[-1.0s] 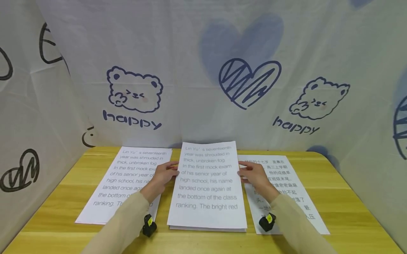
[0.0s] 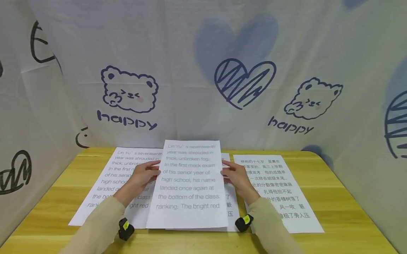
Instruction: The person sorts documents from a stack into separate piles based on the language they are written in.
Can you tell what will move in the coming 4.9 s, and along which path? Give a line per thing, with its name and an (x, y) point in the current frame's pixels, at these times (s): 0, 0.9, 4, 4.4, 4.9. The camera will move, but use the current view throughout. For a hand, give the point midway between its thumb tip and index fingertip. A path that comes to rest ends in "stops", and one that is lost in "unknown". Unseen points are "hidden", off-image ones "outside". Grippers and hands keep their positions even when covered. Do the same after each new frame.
white sheet with English text: (189, 182) (160, 183) (128, 185) stops
left hand: (161, 164) (136, 163) unknown
right hand: (219, 164) (193, 164) (162, 168) (181, 164) (207, 162)

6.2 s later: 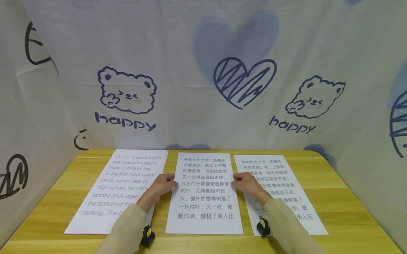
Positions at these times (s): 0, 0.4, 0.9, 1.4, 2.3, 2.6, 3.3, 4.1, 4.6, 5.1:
white sheet with Chinese text: (204, 190) (204, 189) (204, 189) (204, 189) (204, 183) (204, 182) (215, 182) (240, 185) (259, 185) (271, 187)
left hand: (176, 177) (177, 176) (177, 172) (178, 170) (172, 167) (172, 166) (182, 168) (206, 170) (222, 171) (233, 174)
right hand: (229, 179) (228, 177) (227, 174) (227, 170) (230, 165) (231, 164) (240, 163) (262, 166) (277, 165) (288, 168)

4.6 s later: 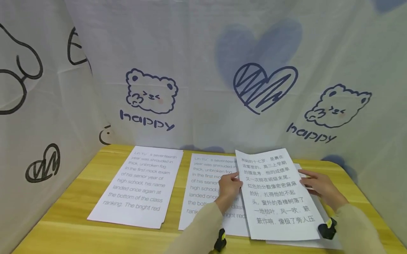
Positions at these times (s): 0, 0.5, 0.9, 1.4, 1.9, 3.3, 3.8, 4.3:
white sheet with Chinese text: (274, 193) (286, 195) (290, 196) (291, 198) stops
left hand: (236, 175) (247, 179) (252, 179) (253, 178) (255, 177) (240, 170) (221, 165) (204, 171)
right hand: (294, 174) (306, 178) (310, 180) (312, 181) (310, 182) (298, 179) (276, 175) (259, 176)

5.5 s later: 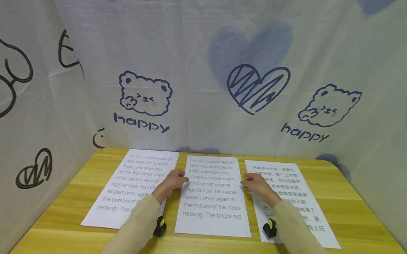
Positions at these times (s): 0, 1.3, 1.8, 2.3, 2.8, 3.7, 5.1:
white sheet with English text: (213, 193) (214, 192) (213, 192) (214, 192) (214, 191) (216, 187) (180, 189)
left hand: (187, 174) (186, 175) (188, 174) (187, 172) (187, 171) (186, 170) (153, 172)
right hand: (240, 176) (238, 177) (238, 178) (238, 176) (238, 174) (242, 172) (211, 172)

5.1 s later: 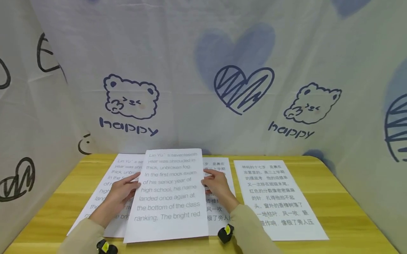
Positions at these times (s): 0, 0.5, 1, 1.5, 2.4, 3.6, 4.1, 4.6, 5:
white sheet with English text: (171, 192) (156, 190) (141, 191) (129, 190) stops
left hand: (142, 176) (129, 172) (116, 173) (106, 173) (104, 174) (101, 172) unknown
right hand: (201, 173) (188, 172) (177, 173) (167, 175) (163, 177) (163, 176) (172, 168) (203, 166) (221, 168)

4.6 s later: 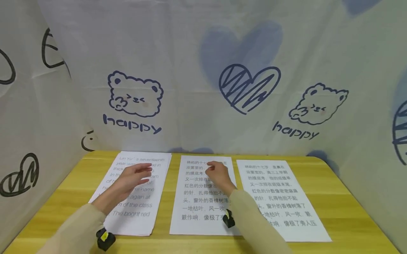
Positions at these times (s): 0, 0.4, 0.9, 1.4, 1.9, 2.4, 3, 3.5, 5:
white sheet with Chinese text: (207, 193) (207, 193) (207, 193) (207, 193) (207, 192) (207, 191) (201, 190) (200, 190) (236, 191)
left hand: (152, 167) (171, 169) (182, 172) (182, 175) (181, 175) (181, 171) (174, 170) (172, 170) (200, 176)
right hand: (206, 165) (224, 167) (232, 173) (233, 175) (229, 178) (231, 174) (225, 171) (225, 172) (254, 171)

